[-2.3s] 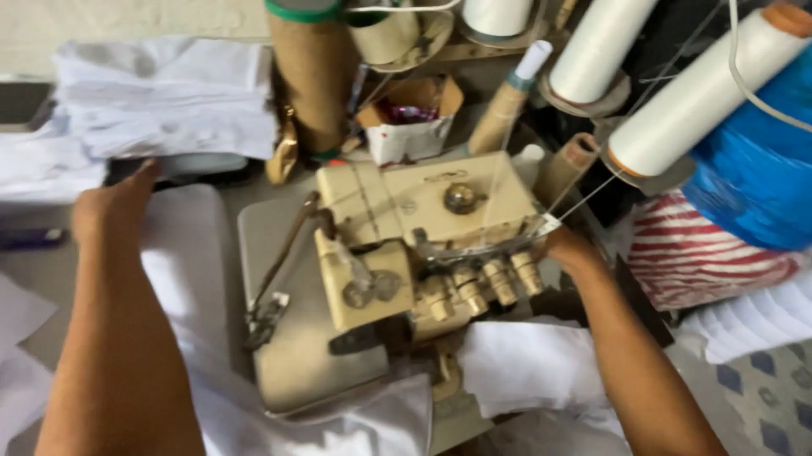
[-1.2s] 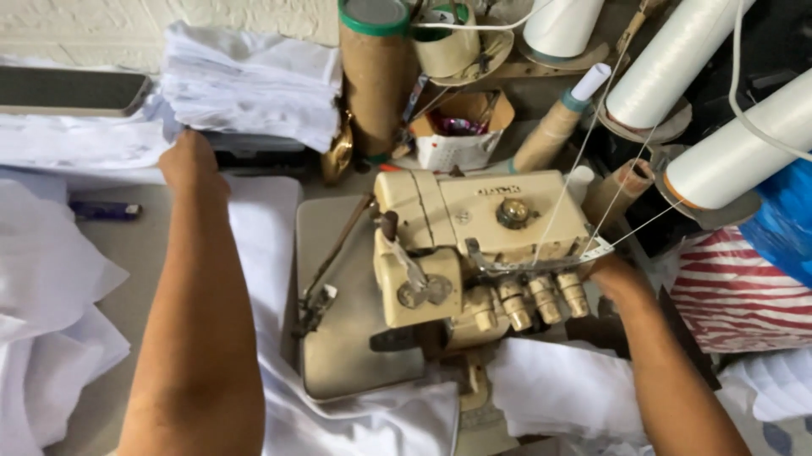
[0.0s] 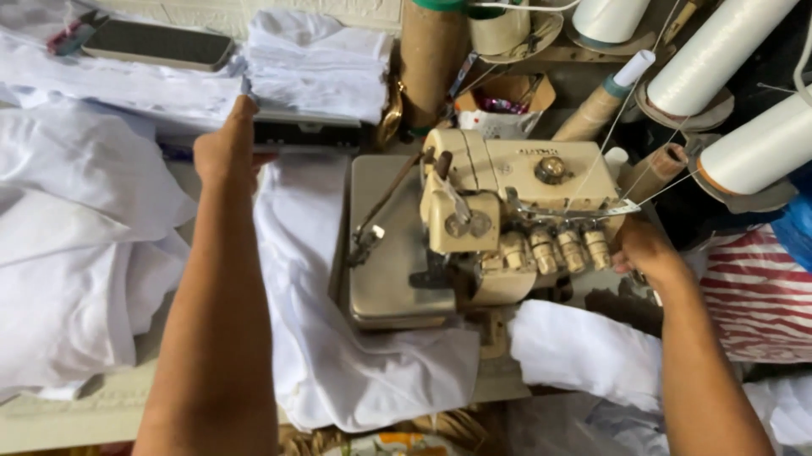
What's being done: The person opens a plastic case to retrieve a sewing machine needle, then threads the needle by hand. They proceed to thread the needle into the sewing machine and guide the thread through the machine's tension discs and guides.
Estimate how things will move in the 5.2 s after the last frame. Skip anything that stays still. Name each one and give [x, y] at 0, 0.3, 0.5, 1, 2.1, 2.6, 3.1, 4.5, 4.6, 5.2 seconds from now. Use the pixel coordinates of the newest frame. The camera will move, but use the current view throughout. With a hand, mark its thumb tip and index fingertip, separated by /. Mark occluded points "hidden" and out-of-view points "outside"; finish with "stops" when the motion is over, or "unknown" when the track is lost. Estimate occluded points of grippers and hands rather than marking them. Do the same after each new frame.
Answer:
black plastic case with translucent lid: [302, 129] [305, 130] [292, 142] [249, 281] [244, 302] [231, 324] [226, 303] [257, 309] stops
left hand: [256, 103]/[254, 137] [270, 106]/[262, 136] [260, 137]/[259, 163] [186, 336]/[190, 329] [248, 351]/[171, 298] [256, 374]/[123, 301] [216, 354]/[140, 283] [259, 403]/[167, 384] [255, 407]/[162, 376] [234, 375]/[214, 342]
right hand: [618, 216]/[604, 228] [638, 245]/[616, 260] [642, 292]/[610, 293] [407, 398]/[407, 395] [246, 316]/[205, 329] [222, 259]/[177, 272] [252, 241]/[237, 244] [319, 259]/[314, 258] [327, 268]/[334, 268] [317, 298]/[287, 270]

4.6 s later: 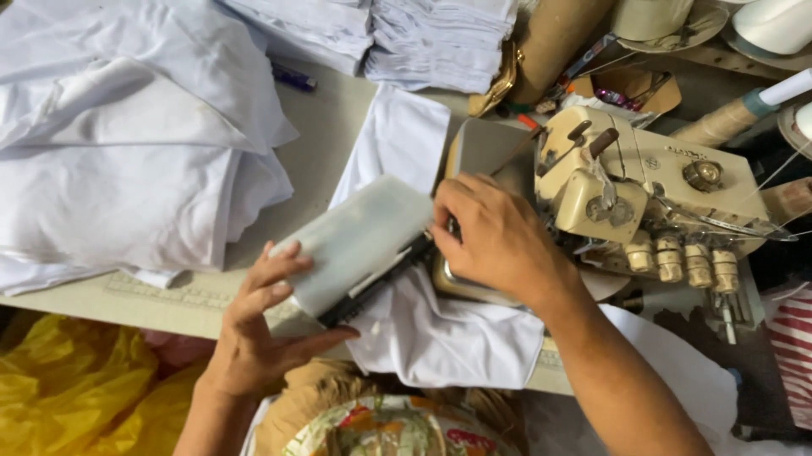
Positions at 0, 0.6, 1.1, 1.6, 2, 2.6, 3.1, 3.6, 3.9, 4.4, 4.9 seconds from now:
black plastic case with translucent lid: [362, 248] [359, 245] [339, 233] [334, 232] [338, 235] [355, 251] stops
black curved tweezers: hidden hidden hidden hidden hidden [505, 369] [555, 400] [568, 355] [604, 301] [598, 272] [598, 268]
left hand: [343, 340]/[286, 289] [343, 305]/[330, 269] [244, 216]/[261, 198] [227, 209]/[246, 196] [233, 217]/[251, 202] [415, 398]/[375, 323] [557, 410]/[564, 397] [569, 361]/[575, 314] [550, 286]/[546, 279] stops
right hand: [438, 224]/[449, 225] [421, 251]/[401, 216] [430, 211]/[418, 205] [396, 222]/[401, 219] [393, 213]/[399, 210] [536, 367]/[538, 362] [568, 412]/[538, 358] [566, 366]/[559, 349] [591, 294]/[612, 289] [590, 261]/[607, 259] [589, 261]/[606, 258]

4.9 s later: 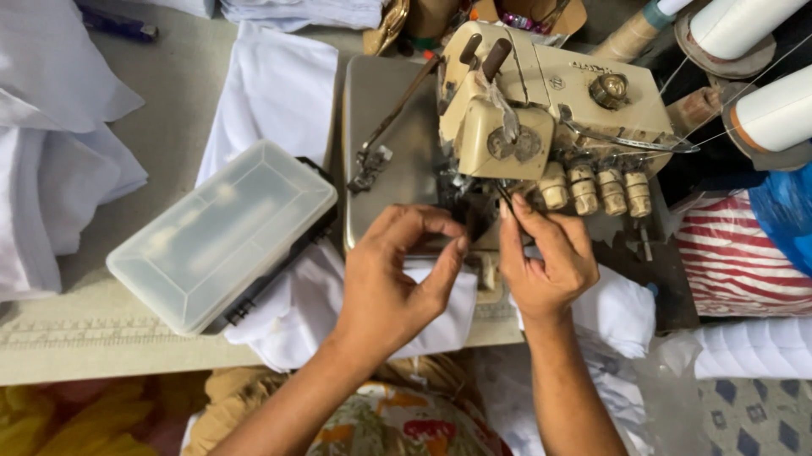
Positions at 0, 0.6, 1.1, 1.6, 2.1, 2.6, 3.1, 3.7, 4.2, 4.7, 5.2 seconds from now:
black curved tweezers: [515, 213] [513, 215] [520, 225] [521, 212] [517, 245] [566, 291] [577, 245] [571, 221] [595, 268] [463, 301] [478, 305]
white thread strand: hidden hidden hidden hidden hidden hidden [508, 199] [463, 205] [421, 223] [386, 286] [476, 252]
left hand: [463, 243]/[462, 234] [458, 224]/[454, 212] [459, 222]/[458, 211] [464, 222]/[461, 209] [510, 200]/[504, 199] [510, 206]/[503, 202] [487, 206]/[494, 194] [427, 225]/[429, 206] [302, 310]/[286, 307] [266, 395]/[262, 383] [434, 306]/[399, 343]
right hand: [506, 207]/[521, 201] [507, 210]/[518, 206] [514, 213]/[526, 208] [515, 206]/[525, 202] [516, 237]/[516, 243] [542, 284]/[552, 277] [520, 204]/[579, 177] [539, 178]/[572, 183] [535, 229]/[585, 207] [435, 272]/[429, 248] [459, 279]/[452, 278]

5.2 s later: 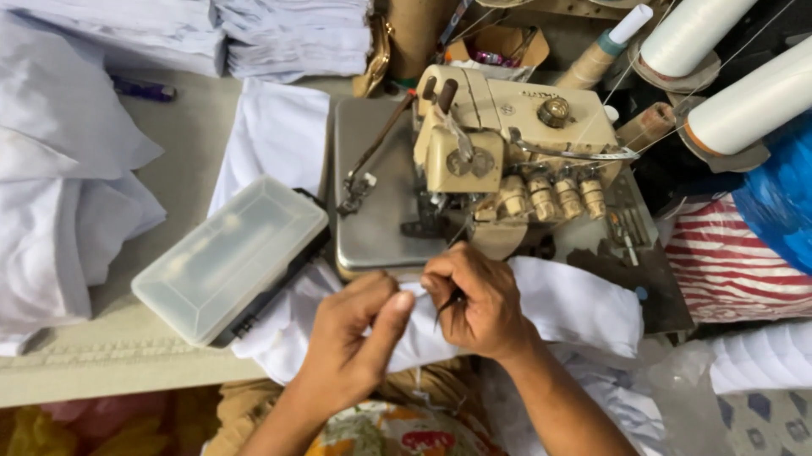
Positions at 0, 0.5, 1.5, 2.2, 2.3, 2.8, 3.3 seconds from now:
black curved tweezers: [450, 300] [441, 301] [440, 329] [510, 296] [466, 317] [448, 309] [433, 302]
white thread strand: [444, 253] [457, 234] hidden [425, 271] [395, 293] [375, 305] hidden
left hand: [407, 299]/[381, 335] [347, 274]/[353, 309] [497, 197]/[482, 217] [351, 363]/[349, 372] [340, 383]/[337, 389] [365, 315]/[370, 296] [394, 262]/[367, 303]
right hand: [431, 278]/[428, 279] [416, 277]/[428, 295] [418, 307]/[424, 321] [463, 278]/[459, 271] [410, 307]/[402, 283] [382, 296]/[433, 321] [402, 242]/[428, 299]

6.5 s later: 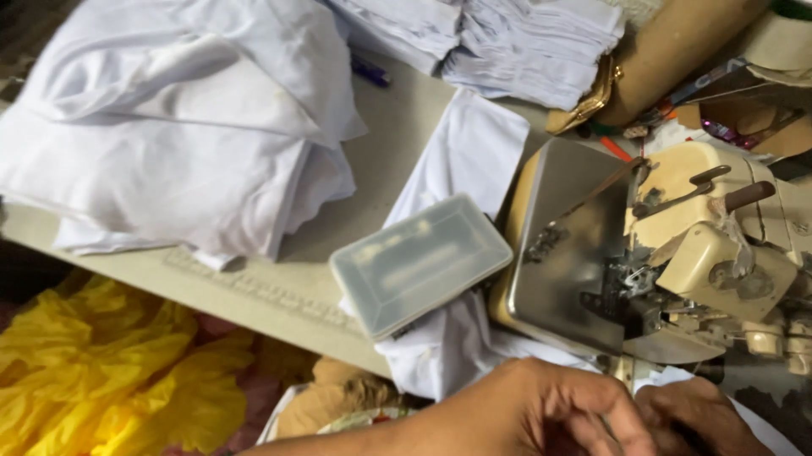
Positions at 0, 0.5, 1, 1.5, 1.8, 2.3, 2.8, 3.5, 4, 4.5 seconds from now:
black curved tweezers: hidden outside outside [582, 428] [628, 415] [646, 388] [688, 405] [703, 420] [691, 414] [698, 410]
white thread strand: hidden hidden [627, 397] [659, 361] hidden hidden hidden [673, 340] [664, 347] [654, 347]
left hand: outside outside/[494, 449] [456, 440]/[445, 436] [497, 441]/[527, 362] [580, 401]/[627, 343] [578, 394]/[599, 308] [648, 385]/[643, 338] [635, 364]/[632, 356] [633, 374]/[631, 361] [622, 358]/[623, 354]
right hand: [654, 436]/[641, 397] [542, 443]/[550, 409] [561, 452]/[556, 438] [551, 387]/[545, 383] [576, 371]/[575, 363] [579, 358]/[575, 357] [627, 356]/[619, 352] [642, 376]/[635, 329] [630, 363]/[629, 354] [668, 398]/[665, 338]

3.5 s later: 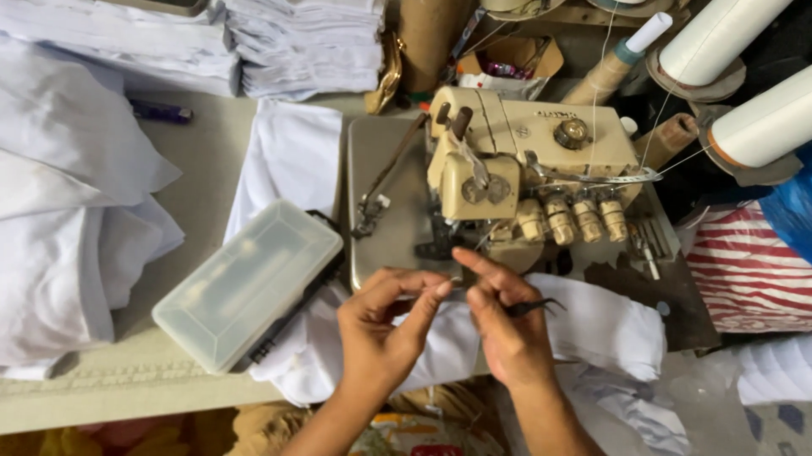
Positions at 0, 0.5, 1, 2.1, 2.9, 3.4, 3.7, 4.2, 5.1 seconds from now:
black curved tweezers: [524, 308] [516, 307] [518, 301] [478, 291] [502, 273] [509, 253] [508, 253] [505, 254] [501, 251]
left hand: [444, 288]/[442, 281] [451, 296]/[448, 285] [443, 285]/[450, 280] [449, 275]/[452, 265] [465, 282]/[442, 235] [451, 272]/[433, 228] stops
right hand: [466, 294]/[457, 252] [459, 286]/[457, 278] [484, 303]/[487, 249] [471, 294]/[477, 281] [499, 263]/[501, 259] [509, 244]/[505, 239] [508, 244]/[506, 239] [505, 242]/[503, 238] [497, 240]/[501, 239]

